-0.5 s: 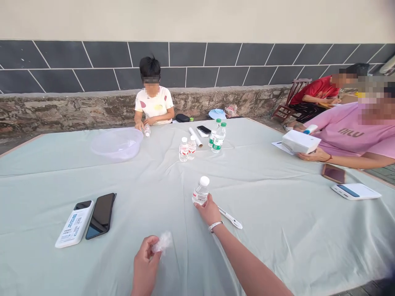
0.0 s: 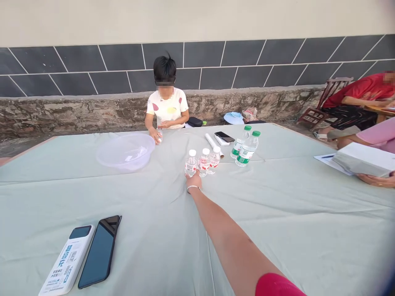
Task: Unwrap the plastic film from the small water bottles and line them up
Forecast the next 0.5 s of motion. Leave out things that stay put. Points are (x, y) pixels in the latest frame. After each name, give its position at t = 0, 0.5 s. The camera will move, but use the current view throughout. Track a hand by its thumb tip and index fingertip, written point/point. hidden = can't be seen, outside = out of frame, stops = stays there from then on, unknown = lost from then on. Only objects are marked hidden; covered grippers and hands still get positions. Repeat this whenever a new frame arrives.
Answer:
clear plastic film: (160, 261) (147, 223)
right hand: (187, 174)/(195, 170) (188, 202)/(187, 191)

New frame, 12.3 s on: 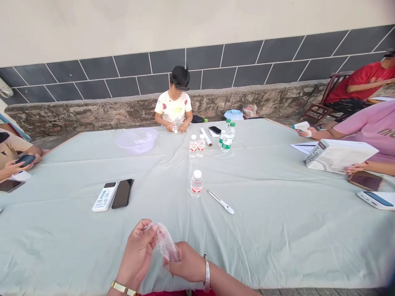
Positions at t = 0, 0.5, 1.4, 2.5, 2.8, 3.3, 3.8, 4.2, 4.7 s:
clear plastic film: (164, 241) (175, 246) (161, 233) (146, 188) (127, 132) hidden hidden hidden hidden
left hand: (157, 224)/(152, 227) (173, 235)/(172, 243) (163, 233)/(164, 235) (147, 188)/(148, 190) (132, 134)/(132, 134) (155, 168)/(155, 166) (168, 241)/(171, 230) (174, 252)/(173, 236) (181, 261)/(178, 239)
right hand: (165, 269)/(164, 269) (176, 233)/(180, 236) (194, 215)/(199, 204) unknown

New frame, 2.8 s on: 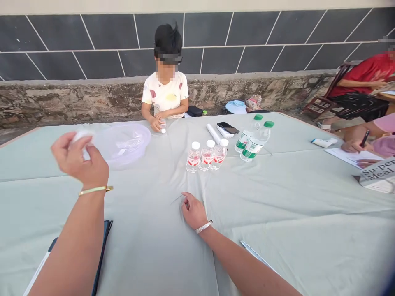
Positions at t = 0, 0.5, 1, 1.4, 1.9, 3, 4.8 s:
small water bottle with red label: (162, 126) (162, 126) hidden hidden hidden hidden (160, 156)
left hand: (92, 145)/(95, 142) (145, 207)/(145, 199) outside outside outside outside unknown
right hand: (187, 205)/(181, 195) (183, 204)/(179, 198) (186, 266)/(182, 240) unknown

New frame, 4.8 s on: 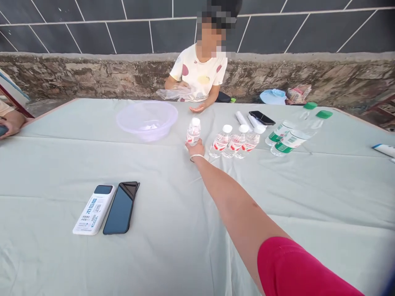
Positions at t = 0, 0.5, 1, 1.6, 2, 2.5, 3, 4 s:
small water bottle with red label: (193, 134) (208, 264) (214, 271) (212, 268) (212, 267) (211, 273) outside outside
clear plastic film: (193, 136) (209, 276) (216, 285) (215, 281) (214, 282) (212, 285) outside outside
white utility knife: (276, 250) (276, 250) (270, 247) outside (286, 261) (298, 288) stops
right hand: (186, 144)/(194, 140) (205, 264)/(212, 268) (280, 260)/(277, 251) outside (295, 273)/(280, 252) (224, 258)/(218, 266) outside/(232, 294) (267, 290)/(254, 289)

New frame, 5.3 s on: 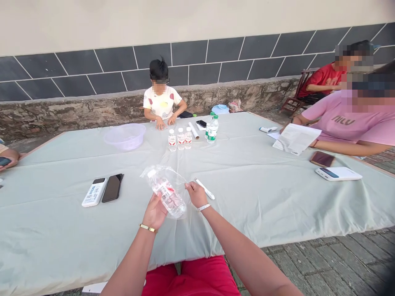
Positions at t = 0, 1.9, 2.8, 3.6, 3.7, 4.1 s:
small water bottle with red label: (167, 194) (162, 202) (189, 171) stops
clear plastic film: (168, 185) (164, 221) (164, 224) (157, 221) (165, 213) (161, 203)
left hand: (160, 190)/(165, 186) (150, 202)/(151, 208) (141, 222)/(143, 226) (149, 201)/(147, 201) (158, 207)/(159, 211) (161, 203)/(162, 203)
right hand: (186, 183)/(187, 192) (161, 210)/(170, 192) (188, 179)/(195, 169) (162, 226)/(167, 228) (163, 212)/(166, 214) (162, 206)/(158, 202)

